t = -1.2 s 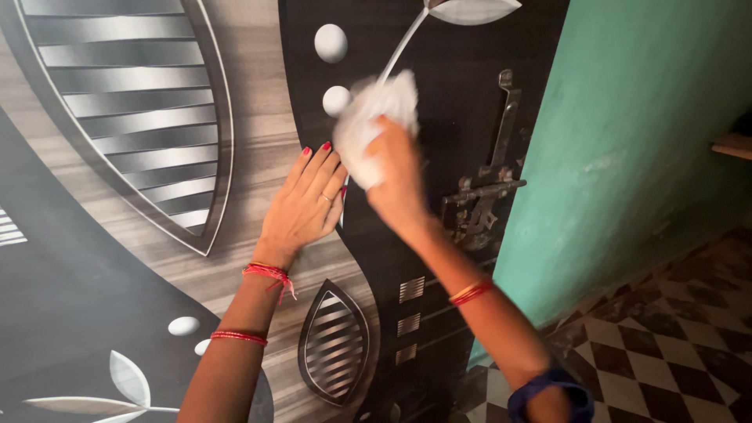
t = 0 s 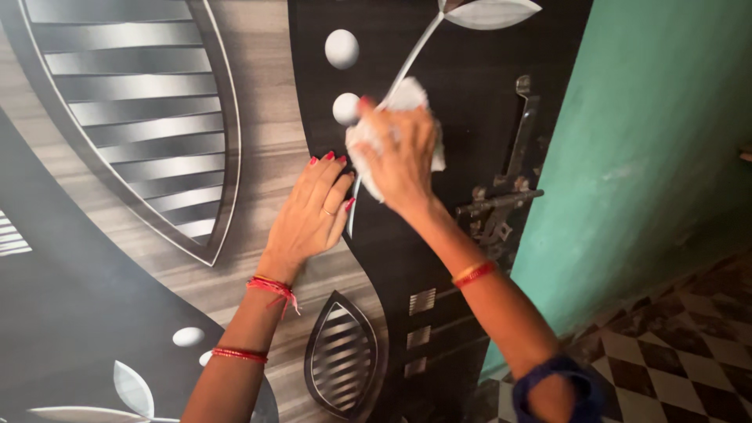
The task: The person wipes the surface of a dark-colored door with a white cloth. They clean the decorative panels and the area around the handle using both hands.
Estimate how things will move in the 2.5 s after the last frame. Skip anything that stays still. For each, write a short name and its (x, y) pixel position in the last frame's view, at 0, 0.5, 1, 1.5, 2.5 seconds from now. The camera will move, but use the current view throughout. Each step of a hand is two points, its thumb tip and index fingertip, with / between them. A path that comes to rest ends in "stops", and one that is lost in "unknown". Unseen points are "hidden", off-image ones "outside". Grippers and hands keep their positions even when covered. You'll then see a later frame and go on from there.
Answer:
white cloth: (396, 135) (405, 133) (389, 146) (339, 168) (361, 152)
left hand: (349, 204)/(349, 174) (347, 205)/(351, 179) (338, 202)/(343, 172) (349, 195)/(351, 156) (336, 185)/(340, 152)
right hand: (364, 143)/(372, 106) (371, 156)/(371, 118) (373, 149)/(361, 119) (353, 170)/(336, 124) (350, 167)/(345, 138)

